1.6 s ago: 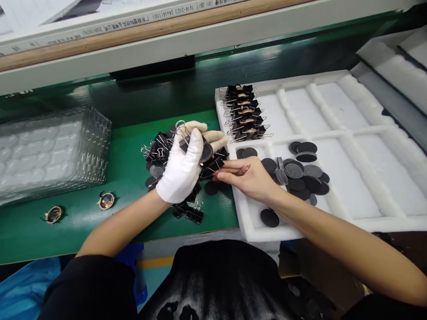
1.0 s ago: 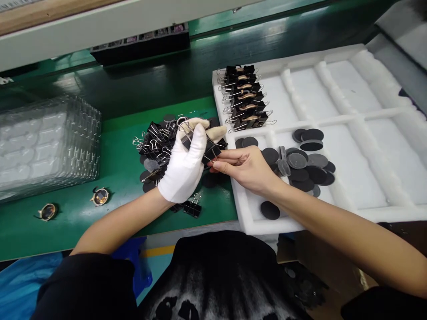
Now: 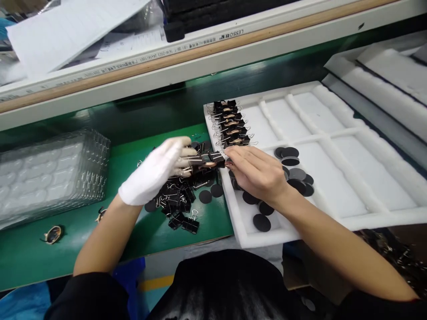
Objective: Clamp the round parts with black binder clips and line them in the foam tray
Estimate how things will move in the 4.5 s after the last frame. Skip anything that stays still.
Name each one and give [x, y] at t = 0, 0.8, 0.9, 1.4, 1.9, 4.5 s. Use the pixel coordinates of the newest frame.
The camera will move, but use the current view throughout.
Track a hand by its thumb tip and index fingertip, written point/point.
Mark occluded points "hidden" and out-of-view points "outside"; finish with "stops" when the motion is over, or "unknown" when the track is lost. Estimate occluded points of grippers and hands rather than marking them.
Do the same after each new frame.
round gold watch case with black pads and clip: [208, 161] [205, 172] [206, 172] [204, 170] [214, 171] [248, 100]
black binder clip: [218, 159] [213, 176] [214, 176] [213, 174] [224, 172] hidden
left hand: [184, 142]/[195, 141] [205, 182]/[207, 176] [206, 181]/[207, 175] [206, 180]/[207, 168] [207, 182]/[209, 155] [198, 225]/[202, 214]
right hand: [227, 163]/[217, 156] [216, 188]/[216, 177] [216, 186]/[217, 175] [215, 183]/[214, 172] [217, 179]/[211, 171] unknown

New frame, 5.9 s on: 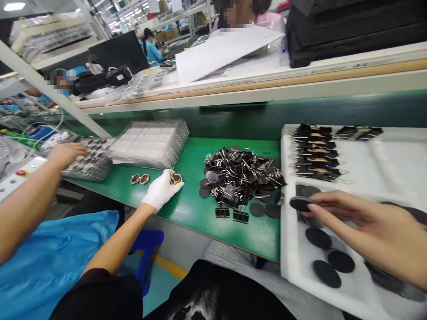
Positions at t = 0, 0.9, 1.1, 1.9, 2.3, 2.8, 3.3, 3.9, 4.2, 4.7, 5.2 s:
round gold watch case: [176, 179] [292, 169] [267, 155] [262, 156] [260, 157] [268, 160] [270, 174] [251, 163] [265, 177] [276, 177] [266, 165]
black round pad: [302, 204] [297, 173] [269, 156] [263, 156] [261, 157] [268, 161] [268, 176] [250, 164] [264, 180] [265, 173] [265, 167]
black binder clip: hidden hidden hidden [291, 162] [295, 160] [280, 165] [279, 166] [273, 174] [280, 174] [278, 175] [276, 177]
left hand: [181, 182]/[174, 175] [304, 168]/[298, 169] [283, 154]/[278, 148] unknown
right hand: [310, 209]/[308, 204] [308, 189]/[299, 180] [299, 191]/[292, 185] [292, 169]/[294, 174] [296, 166]/[294, 170] [287, 165]/[285, 169] [282, 173]/[278, 175] [267, 185]/[270, 166] [277, 181]/[272, 166] [285, 183]/[280, 172] [284, 183]/[278, 177]

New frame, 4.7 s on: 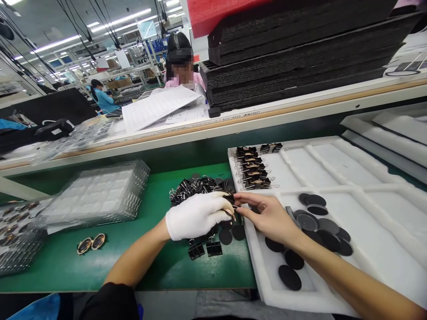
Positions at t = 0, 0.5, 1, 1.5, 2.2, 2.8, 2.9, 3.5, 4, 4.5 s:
round gold watch case: [227, 204] [218, 194] [219, 194] [216, 187] [213, 187] [202, 188] [197, 185] [216, 203] [215, 193] [222, 197]
black round pad: [218, 203] [217, 197] [219, 197] [210, 189] [208, 188] [210, 196] [210, 197] [212, 204] [215, 194] [222, 197]
black binder clip: [230, 200] [229, 201] [229, 202] [223, 185] [205, 188] [199, 190] [193, 186] [211, 203] [208, 182] [211, 188]
black binder clip: hidden hidden hidden hidden [233, 197] [227, 200] [228, 201] [227, 216] [228, 204] [232, 204]
left hand: [230, 214]/[232, 219] [219, 190]/[221, 192] [224, 196]/[224, 194] [226, 192]/[219, 189] [226, 194]/[220, 186] [212, 196]/[207, 195] [209, 195]/[204, 194] [221, 209]/[220, 208] [218, 174]/[216, 175] [221, 182]/[217, 183]
right hand: [236, 207]/[231, 197] [234, 207]/[232, 200] [233, 209]/[231, 201] [229, 214]/[228, 193] [238, 194]/[239, 195] [232, 204]/[233, 200] [231, 207]/[231, 197] [234, 224]/[224, 209] [232, 213]/[230, 204] [235, 210]/[234, 208]

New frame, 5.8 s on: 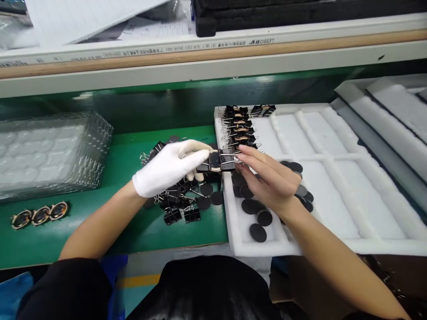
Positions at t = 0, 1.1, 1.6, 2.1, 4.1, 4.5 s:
round gold watch case: [214, 160] [221, 166] [269, 113] [266, 115] stops
round gold watch case: [58, 211] [58, 211] [58, 211] [58, 211] [134, 190] [136, 185]
black round pad: [214, 161] [221, 170] hidden hidden hidden hidden
black binder clip: [204, 164] [209, 167] [257, 113] [256, 115] [258, 118] [258, 118]
black binder clip: [227, 161] [234, 171] [279, 112] [276, 113] [272, 117] [272, 117]
dark gray round pad: hidden hidden hidden hidden [244, 181] [235, 186]
left hand: [213, 147]/[213, 154] [216, 170]/[222, 159] [190, 156]/[196, 139] [184, 153]/[193, 139] [140, 195]/[137, 181] [139, 190]/[135, 191]
right hand: [234, 170]/[234, 155] [225, 181]/[217, 164] [272, 114]/[278, 107] [263, 119]/[267, 113] [247, 188]/[235, 173] [237, 195]/[226, 180]

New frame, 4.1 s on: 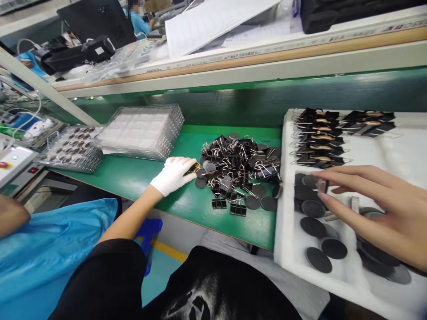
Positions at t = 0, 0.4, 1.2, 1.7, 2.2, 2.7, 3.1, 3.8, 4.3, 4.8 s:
round gold watch case: [195, 167] [196, 164] [283, 185] [301, 192] [306, 185] [249, 118] [270, 159] [322, 166] [304, 187] [303, 203]
dark gray round pad: [322, 188] [306, 189] [331, 184] [316, 183] [312, 187] [249, 118] [268, 159] [333, 165] [313, 188] [313, 204]
black binder clip: hidden hidden hidden hidden hidden hidden hidden [263, 155] [274, 175] [282, 195]
left hand: [196, 174]/[195, 162] [195, 170]/[191, 169] [277, 190]/[270, 188] [296, 196]/[294, 194] [302, 191]/[303, 161] [259, 107]/[251, 118] [281, 158]/[277, 157] [266, 169]/[257, 166] [282, 176]/[260, 170] [294, 218]/[253, 189]
right hand: [324, 196]/[310, 176] [306, 200]/[295, 180] [328, 190]/[331, 176] [320, 192]/[320, 192] [307, 198]/[314, 176] [272, 175]/[278, 160] [270, 170]/[267, 152] [334, 169]/[320, 168] [312, 192]/[301, 185] [312, 209]/[298, 202]

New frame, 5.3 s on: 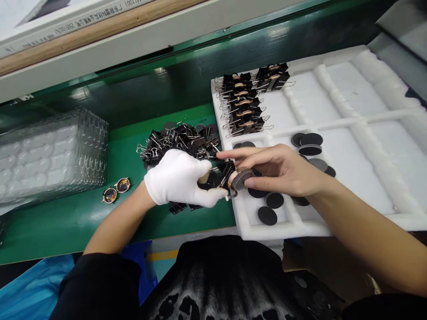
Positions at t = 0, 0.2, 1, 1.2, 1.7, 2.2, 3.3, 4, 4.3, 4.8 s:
round gold watch case: [240, 179] [249, 150] [250, 152] [248, 155] [254, 151] [250, 149] [246, 183] [252, 177] [265, 170] [261, 182]
dark gray round pad: [243, 180] [251, 152] [251, 153] [250, 156] [256, 151] [253, 149] [249, 186] [255, 179] [268, 173] [264, 185]
black binder clip: [220, 178] [221, 165] [229, 169] [234, 170] [243, 163] [263, 160] [263, 177] [271, 172] [283, 165] [280, 176]
black binder clip: hidden hidden hidden hidden hidden [195, 144] [229, 182] [232, 177] [243, 183] [246, 189]
left hand: [221, 191]/[194, 182] [212, 180]/[196, 177] [223, 183]/[197, 185] [229, 186]/[203, 189] [223, 174]/[206, 178] [190, 136]/[180, 146] [231, 199]/[198, 191] [229, 192]/[200, 191] [234, 199]/[204, 197] [239, 205]/[208, 200]
right hand: [244, 183]/[239, 178] [248, 158]/[242, 153] [251, 153]/[242, 144] [251, 159]/[241, 146] [255, 149]/[249, 140] [247, 144]/[244, 141] [244, 194]/[239, 192] [255, 186]/[247, 182] [266, 177]/[256, 169] [265, 187]/[256, 187]

